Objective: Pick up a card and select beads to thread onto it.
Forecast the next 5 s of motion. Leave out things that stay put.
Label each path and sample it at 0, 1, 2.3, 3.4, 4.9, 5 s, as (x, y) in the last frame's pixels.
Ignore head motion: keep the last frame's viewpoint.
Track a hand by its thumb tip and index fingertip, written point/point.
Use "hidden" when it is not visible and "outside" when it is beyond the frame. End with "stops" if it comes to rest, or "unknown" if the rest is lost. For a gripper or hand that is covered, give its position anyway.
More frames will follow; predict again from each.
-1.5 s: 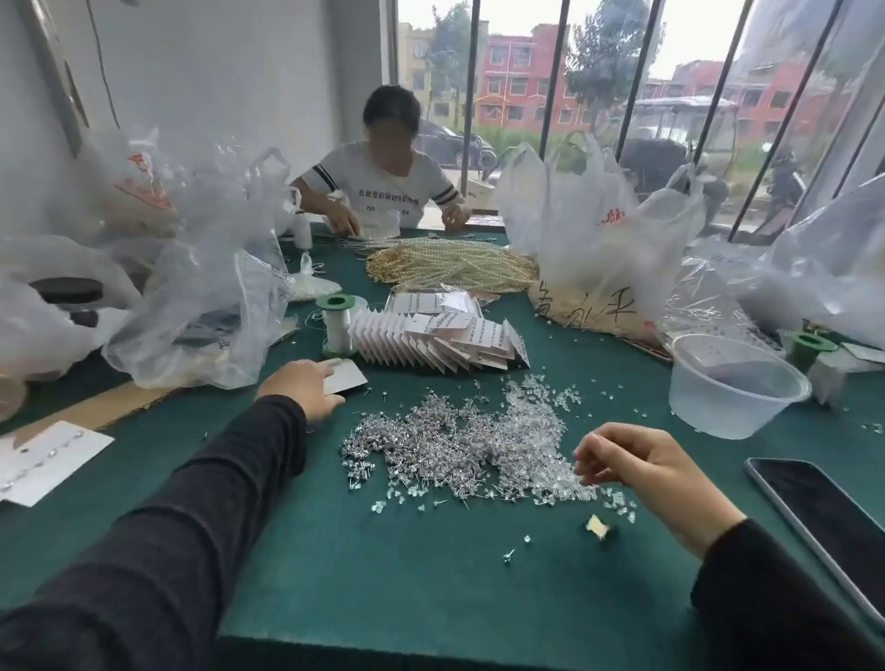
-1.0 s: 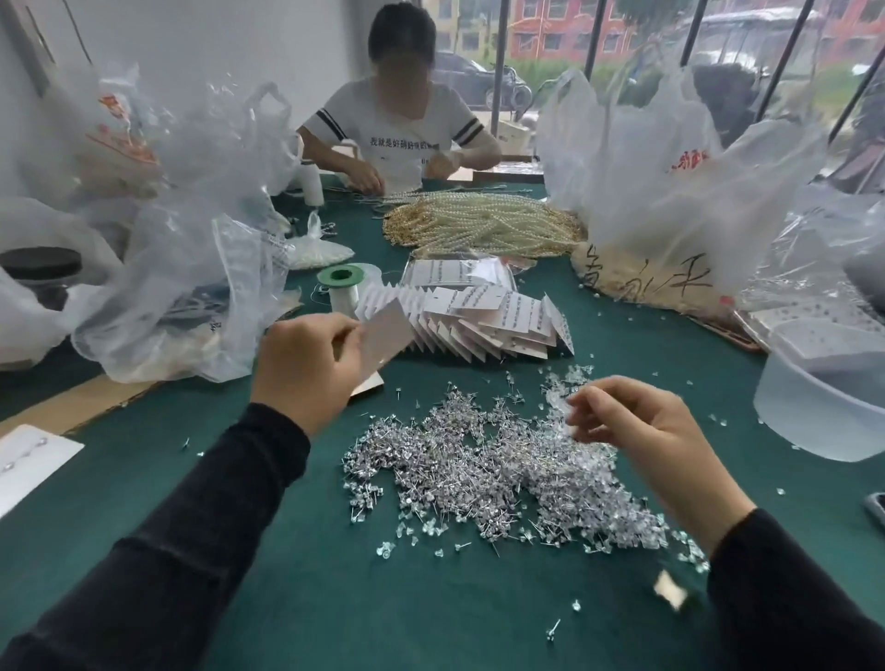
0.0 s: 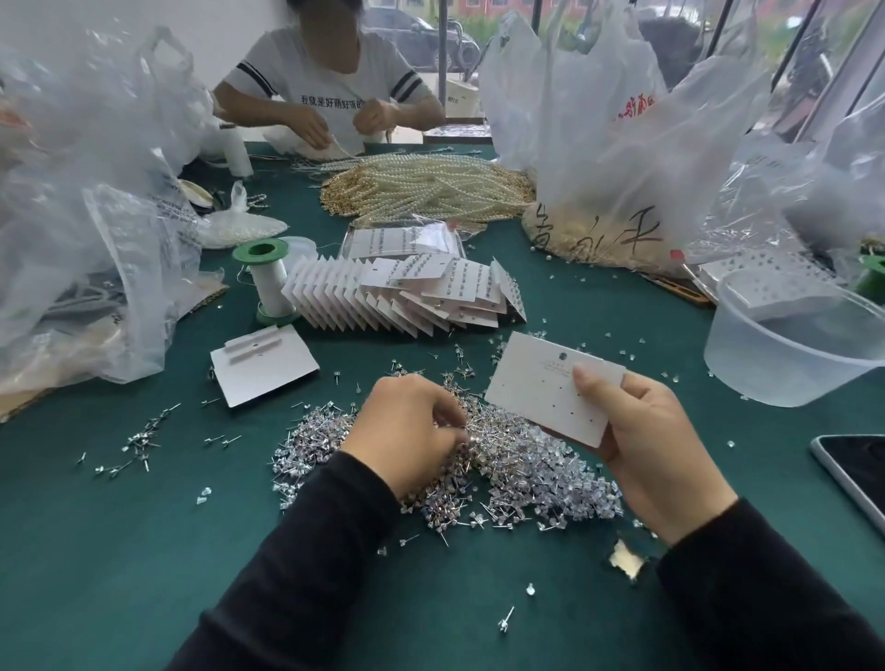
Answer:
white earring display card: (553, 387) (549, 397) (548, 394) (477, 350) (493, 373) (496, 371)
left hand: (474, 423)/(470, 416) (484, 426)/(474, 395) (519, 436)/(490, 375) (473, 370)/(473, 390) (493, 387)/(494, 423) (495, 385)/(496, 425)
right hand: (570, 369)/(552, 377) (561, 372)/(545, 381) (565, 369)/(534, 376) (575, 436)/(572, 446) (504, 408)/(503, 419) (505, 408)/(504, 417)

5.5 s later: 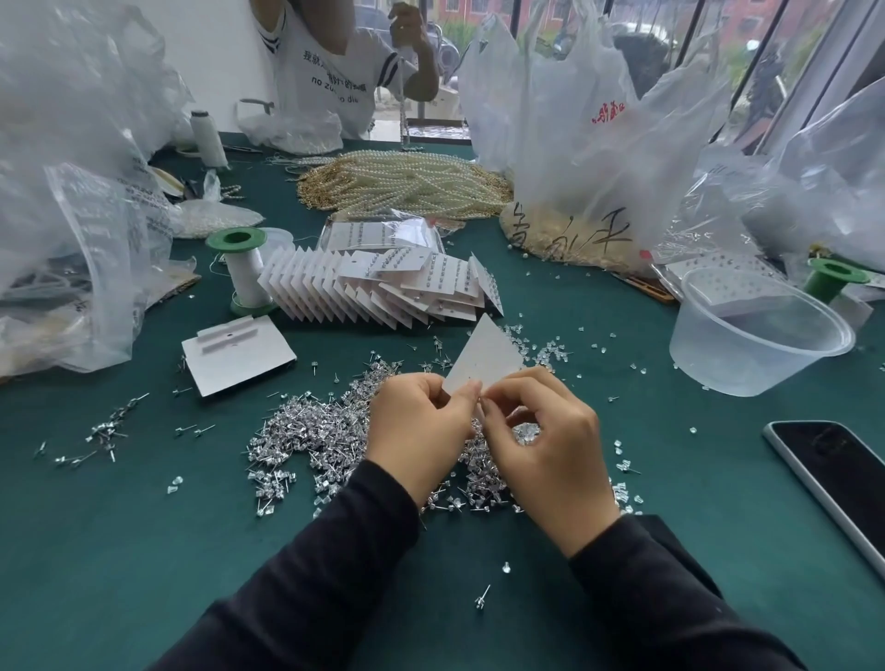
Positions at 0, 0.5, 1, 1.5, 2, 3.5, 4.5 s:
white earring display card: (484, 360) (512, 340) (567, 347) (515, 367) (499, 380) (500, 383) (515, 383)
silver stud earring: hidden hidden hidden (540, 365) (525, 374) (523, 376) hidden
left hand: (479, 375)/(477, 414) (489, 347)/(498, 382) (471, 404)/(467, 406) (493, 375)/(499, 374) (492, 364)/(497, 349) (544, 395)/(516, 374) (529, 405)/(529, 360)
right hand: (483, 396)/(484, 406) (514, 378)/(513, 383) (577, 351)/(574, 353) (543, 371)/(517, 351) (530, 383)/(497, 365) (524, 383)/(488, 365) (520, 387)/(521, 363)

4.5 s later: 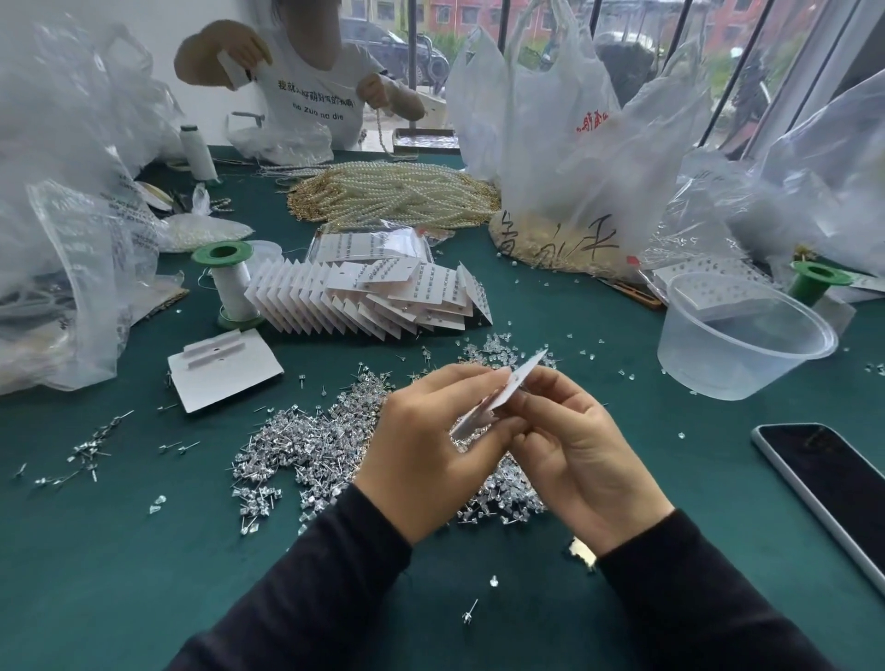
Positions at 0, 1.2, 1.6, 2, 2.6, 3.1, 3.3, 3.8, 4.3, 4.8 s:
white earring display card: (499, 393) (458, 415) (465, 423) (471, 427) (469, 431) (472, 441) (471, 442) (471, 442) (559, 402) (557, 412)
left hand: (513, 415)/(513, 370) (456, 379)/(470, 397) (466, 384)/(469, 407) (464, 389)/(473, 409) (469, 389)/(468, 416) (477, 397)/(447, 436) (473, 402)/(453, 431) (475, 411)/(445, 445) (402, 386)/(404, 368) (432, 400)/(429, 407)
right hand: (504, 397)/(505, 373) (605, 444)/(600, 449) (601, 423)/(604, 427) (492, 398)/(492, 400) (487, 402)/(482, 403) (486, 412)/(478, 414) (483, 413)/(477, 414) (482, 421)/(481, 425) (555, 382)/(548, 372) (553, 396)/(516, 373)

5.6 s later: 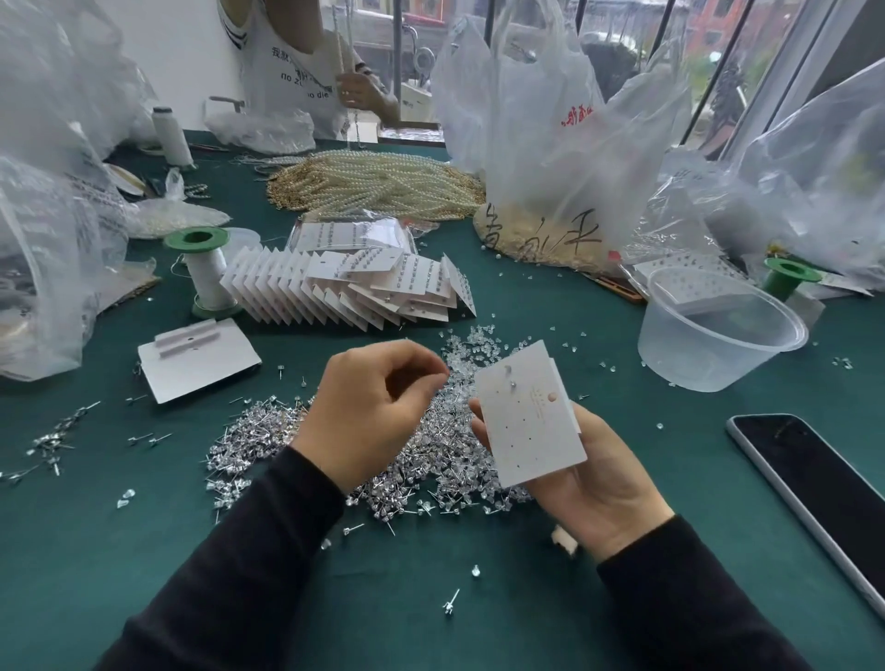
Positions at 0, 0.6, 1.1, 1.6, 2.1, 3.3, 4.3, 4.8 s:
white earring display card: (528, 414) (512, 425) (515, 423) (505, 399) (464, 399) (478, 428) (468, 428) (471, 430)
left hand: (447, 380)/(455, 378) (479, 410)/(482, 408) (513, 427)/(491, 414) (478, 430)/(499, 392) (466, 396)/(458, 422) (472, 423)/(464, 430) (485, 430)/(470, 446) (491, 431)/(468, 441)
right hand: (524, 407)/(484, 380) (494, 412)/(465, 391) (497, 406)/(466, 389) (503, 407)/(491, 390) (536, 379)/(548, 364) (534, 415)/(534, 414) (493, 426)/(490, 431) (496, 428)/(493, 436)

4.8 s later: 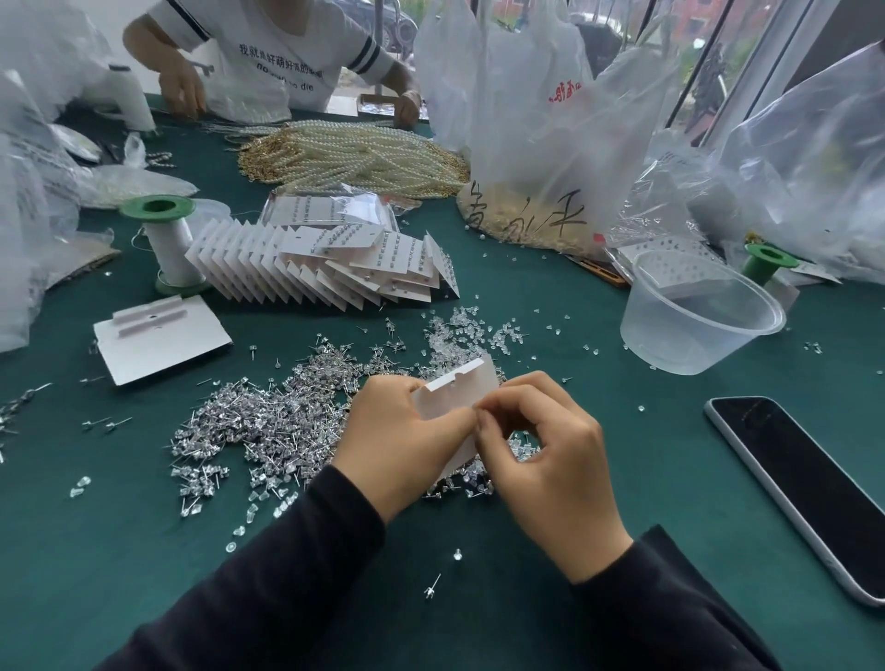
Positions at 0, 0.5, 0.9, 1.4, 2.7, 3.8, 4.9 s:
white earring display card: (455, 412) (475, 399) (545, 372) (547, 377) (502, 399) (452, 400) (448, 400)
silver stud earring: hidden hidden (514, 376) (494, 394) hidden hidden hidden
silver stud earring: hidden hidden (523, 375) (509, 387) hidden hidden hidden
left hand: (476, 413)/(451, 424) (482, 338)/(486, 411) (402, 379)/(403, 382) (424, 369)/(428, 369) (492, 419)/(502, 397) (452, 385)/(458, 385) (449, 384)/(462, 396)
right hand: (481, 411)/(477, 418) (499, 394)/(497, 398) (538, 387)/(529, 372) (543, 384)/(513, 360) (485, 409)/(476, 401) (493, 370)/(492, 373) (468, 386)/(464, 388)

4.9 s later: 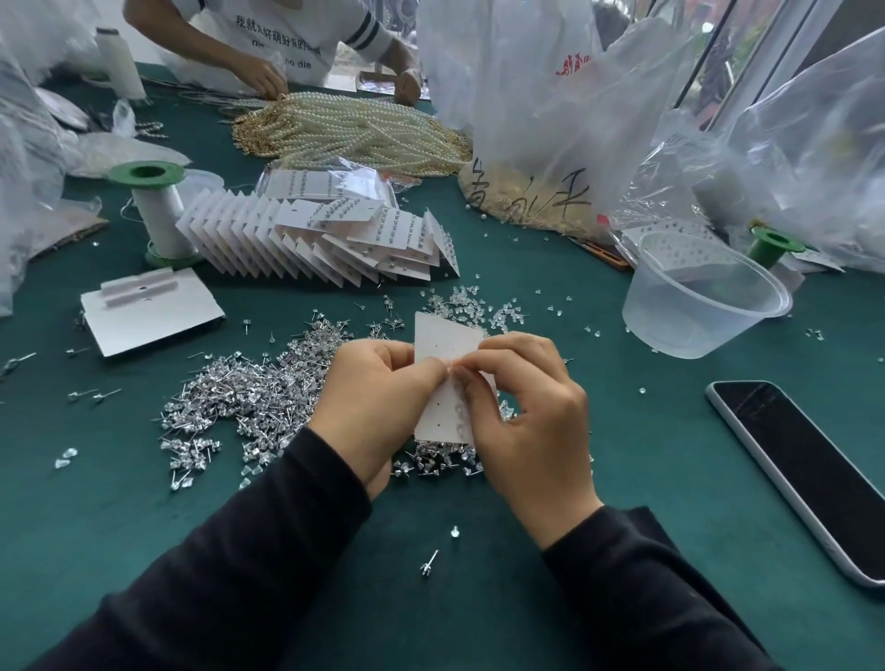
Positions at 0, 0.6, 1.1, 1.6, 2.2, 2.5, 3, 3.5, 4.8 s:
white earring display card: (448, 376) (455, 381) (453, 374) (540, 350) (539, 361) (538, 364) (523, 368) (514, 373) (517, 348)
silver stud earring: hidden hidden hidden hidden (533, 360) (533, 361) (518, 368) (514, 371) hidden
silver stud earring: hidden hidden hidden hidden (519, 353) (517, 354) (500, 363) (495, 367) hidden
left hand: (449, 360)/(462, 372) (449, 362)/(457, 382) (461, 363)/(449, 386) (427, 355)/(420, 336) (423, 357)/(423, 365) (431, 361)/(426, 367) (477, 357)/(474, 360) (480, 349)/(474, 362) (496, 353)/(484, 378)
right hand: (469, 362)/(464, 364) (474, 368)/(472, 373) (468, 367)/(465, 374) (533, 345)/(534, 341) (518, 364)/(508, 338) (520, 368)/(499, 337) (510, 379)/(474, 344) (505, 380)/(475, 348) (487, 375)/(481, 372)

